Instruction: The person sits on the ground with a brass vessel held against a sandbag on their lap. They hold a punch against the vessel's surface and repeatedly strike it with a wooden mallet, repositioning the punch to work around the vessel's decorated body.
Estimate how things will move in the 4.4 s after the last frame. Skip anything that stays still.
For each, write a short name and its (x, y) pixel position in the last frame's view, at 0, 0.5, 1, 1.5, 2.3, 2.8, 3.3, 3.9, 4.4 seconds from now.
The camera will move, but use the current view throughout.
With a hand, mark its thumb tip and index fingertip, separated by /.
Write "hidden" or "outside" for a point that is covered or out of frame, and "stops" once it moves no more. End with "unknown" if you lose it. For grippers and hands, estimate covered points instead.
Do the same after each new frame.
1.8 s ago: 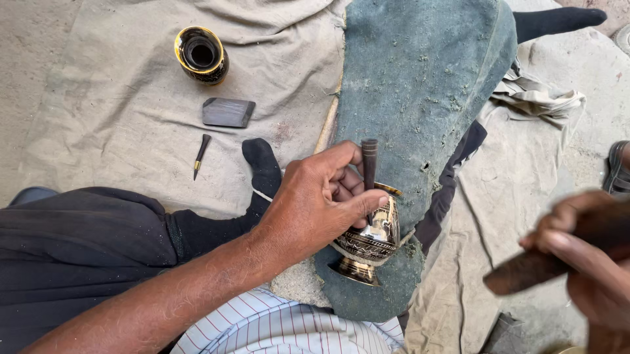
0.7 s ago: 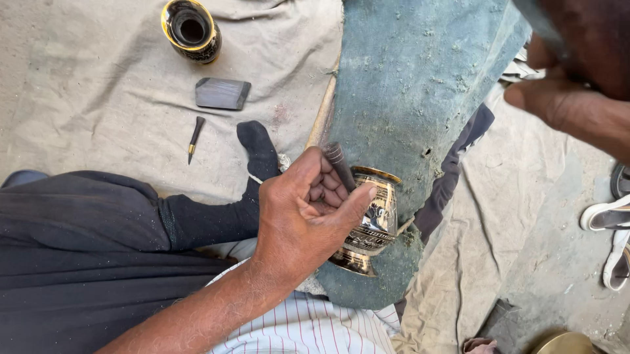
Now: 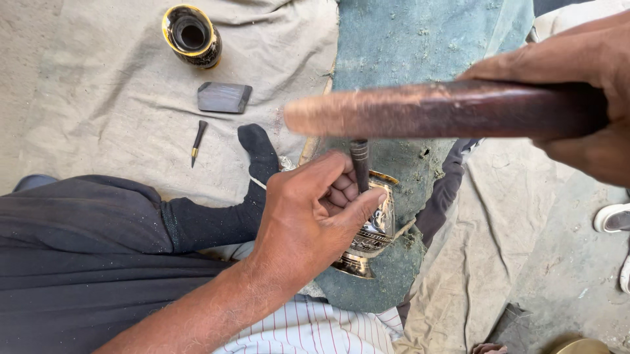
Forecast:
dark metal engraving punch: (362, 175) (398, 175) (428, 205) (444, 214) (436, 220) (389, 183) (372, 184) (419, 207) (428, 222)
wooden stick mallet: (443, 110) (513, 110) (588, 225) (566, 293) (566, 254) (565, 259) (469, 158) (551, 227) (498, 256)
left hand: (382, 199)/(359, 192) (402, 208)/(398, 177) (412, 236)/(428, 204) (427, 240)/(453, 212) (416, 246)/(462, 210) (389, 207)/(378, 191) (385, 207)/(369, 190) (408, 234)/(425, 201) (413, 241)/(446, 211)
right hand: (512, 124)/(452, 73) (540, 192)/(562, 179) (509, 290)/(533, 264) (497, 298)/(527, 281) (480, 287)/(499, 275) (511, 257)/(529, 257) (513, 179)/(523, 150) (487, 253)/(503, 233) (438, 298)/(458, 271)

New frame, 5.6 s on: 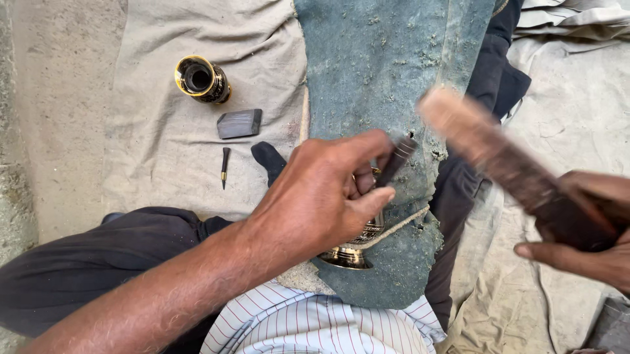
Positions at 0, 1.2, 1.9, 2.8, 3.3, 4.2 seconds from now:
dark metal engraving punch: (391, 169) (417, 183) (439, 201) (400, 163) (432, 201) (413, 179)
wooden stick mallet: (517, 172) (577, 171) (582, 259) (506, 222) (594, 254) outside
engraved brass vessel: (358, 236) (358, 236) (358, 236) (348, 219) (353, 227) (353, 227)
left hand: (386, 193)/(386, 177) (411, 213)/(416, 182) (425, 229)/(451, 201) (389, 199)/(396, 170) (410, 230)/(460, 185) (401, 211)/(425, 164)
right hand: (524, 248)/(550, 234) (521, 242)/(529, 220) (490, 282)/(517, 261) (446, 275)/(459, 246) (518, 297)/(540, 292) (554, 252)/(580, 211)

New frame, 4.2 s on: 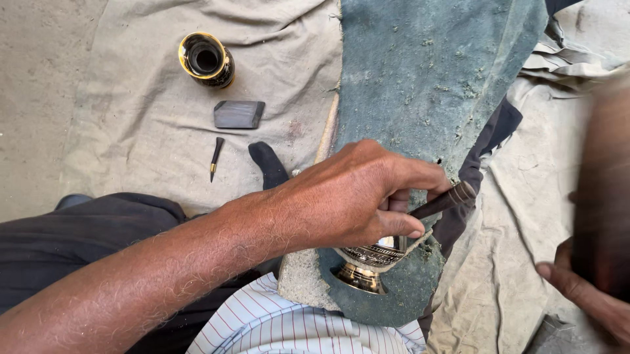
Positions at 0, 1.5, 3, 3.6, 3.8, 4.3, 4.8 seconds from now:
dark metal engraving punch: (436, 206) (408, 188) (376, 185) (455, 249) (457, 261) (455, 273) (450, 230)
wooden stick mallet: (605, 192) (518, 175) (491, 128) (522, 307) (514, 320) (498, 334) (582, 335)
left hand: (422, 236)/(448, 192) (407, 224)/(401, 196) (390, 207)/(368, 200) (421, 264)/(469, 246) (418, 270)/(473, 259) (424, 277)/(450, 273) (422, 254)/(449, 235)
right hand: (523, 276)/(548, 242) (531, 211)/(542, 179) (534, 171)/(531, 129) (460, 332)/(482, 335) (454, 340)/(476, 350) (473, 319)/(477, 327) (497, 328)/(513, 346)

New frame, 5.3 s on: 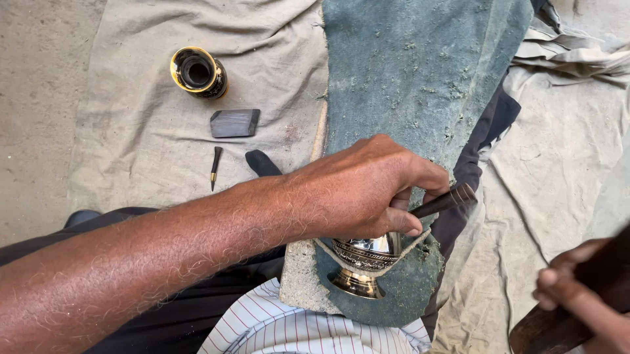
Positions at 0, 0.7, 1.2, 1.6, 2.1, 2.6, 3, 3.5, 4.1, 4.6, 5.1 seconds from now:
dark metal engraving punch: (437, 205) (415, 181) (420, 183) (412, 181) (367, 173) (352, 186) (333, 169) (368, 147) (378, 159) (451, 235) (456, 282)
wooden stick mallet: (586, 290) (602, 205) (539, 192) (595, 130) (479, 47) (578, 13) (577, 91) (428, 208) (474, 221) (523, 297) (498, 335)
left hand: (416, 234)/(441, 199) (406, 212)/(418, 169) (409, 216)/(427, 174) (409, 212)/(421, 179) (382, 197)/(368, 175) (373, 201)/(350, 206) (361, 184)/(341, 182) (382, 168)/(376, 150) (396, 176)/(390, 160) (426, 254)/(453, 237) (423, 283)/(486, 286)
right hand: (539, 275)/(546, 266) (529, 219)/(555, 192) (518, 258)/(537, 238) (530, 234)/(540, 195) (526, 133)/(501, 69) (501, 119)/(472, 81) (520, 198)/(534, 168) (398, 254)/(404, 209) (429, 271)/(437, 234) (438, 321)/(461, 311) (442, 331)/outside

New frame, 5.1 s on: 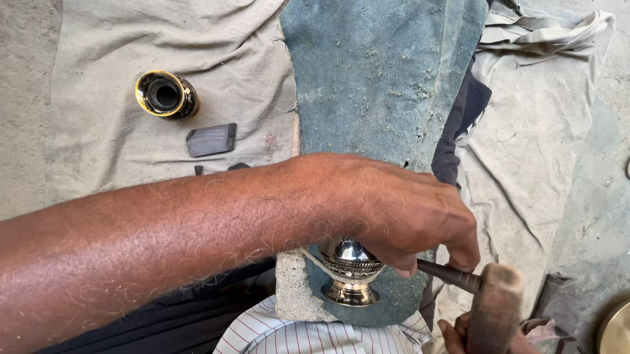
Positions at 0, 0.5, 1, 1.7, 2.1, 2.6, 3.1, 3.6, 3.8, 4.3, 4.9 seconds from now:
dark metal engraving punch: (443, 273) (442, 258) (437, 283) (441, 259) (440, 277) (440, 255) (433, 226) (419, 201) (410, 192) (377, 180) (373, 177)
wooden stick mallet: (494, 313) (571, 314) (547, 317) (516, 319) (490, 324) (558, 322) (572, 280) (540, 223) (503, 208) (490, 130) (520, 49)
left hand: (411, 278)/(472, 273) (424, 270)/(462, 259) (400, 279)/(428, 283) (403, 269)/(437, 264) (404, 280)/(437, 286) (408, 263)/(435, 256) (406, 244)/(436, 225) (406, 228)/(430, 192) (394, 223)/(415, 188) (375, 207)/(378, 168) (379, 204)/(369, 190)
right hand: (441, 316)/(462, 340) (465, 312)/(486, 318) (484, 313)/(500, 327) (446, 315)/(462, 329) (461, 318)/(479, 325) (464, 312)/(480, 311) (482, 304)/(501, 296) (496, 267)/(522, 232) (496, 252)/(515, 216) (505, 182)/(500, 131) (522, 153)/(519, 123)

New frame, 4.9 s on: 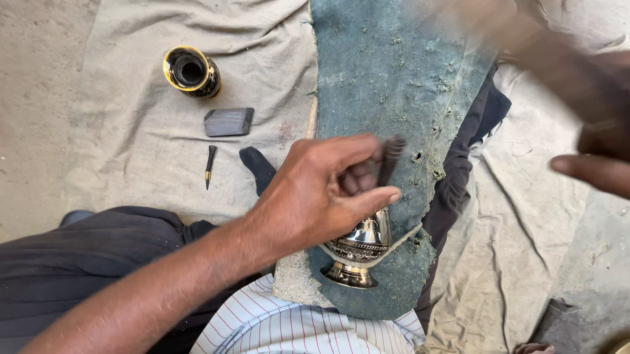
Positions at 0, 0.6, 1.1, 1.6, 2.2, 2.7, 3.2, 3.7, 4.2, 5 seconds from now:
dark metal engraving punch: (387, 169) (442, 219) (446, 245) (448, 243) (443, 213) (430, 185) (405, 167) (407, 165) (424, 181) (375, 158)
wooden stick mallet: (546, 64) (584, 268) (574, 323) (591, 342) (570, 279) (597, 211) (559, 115) outside (576, 192) (506, 85)
left hand: (391, 196)/(382, 182) (407, 242)/(433, 220) (411, 253)/(453, 247) (416, 253)/(448, 249) (425, 237)/(479, 203) (408, 210)/(436, 170) (402, 198)/(404, 171) (399, 196)/(408, 169) (404, 212)/(427, 177) (382, 181)/(374, 158)
right hand: (540, 169)/(538, 139) (500, 319)/(527, 298) (490, 318)/(509, 330) (497, 319)/(525, 316) (491, 304)/(513, 298) (525, 274)/(552, 235) (545, 223)/(550, 177) (578, 202)/(587, 208) (551, 264)/(563, 216) (557, 164)/(531, 113)

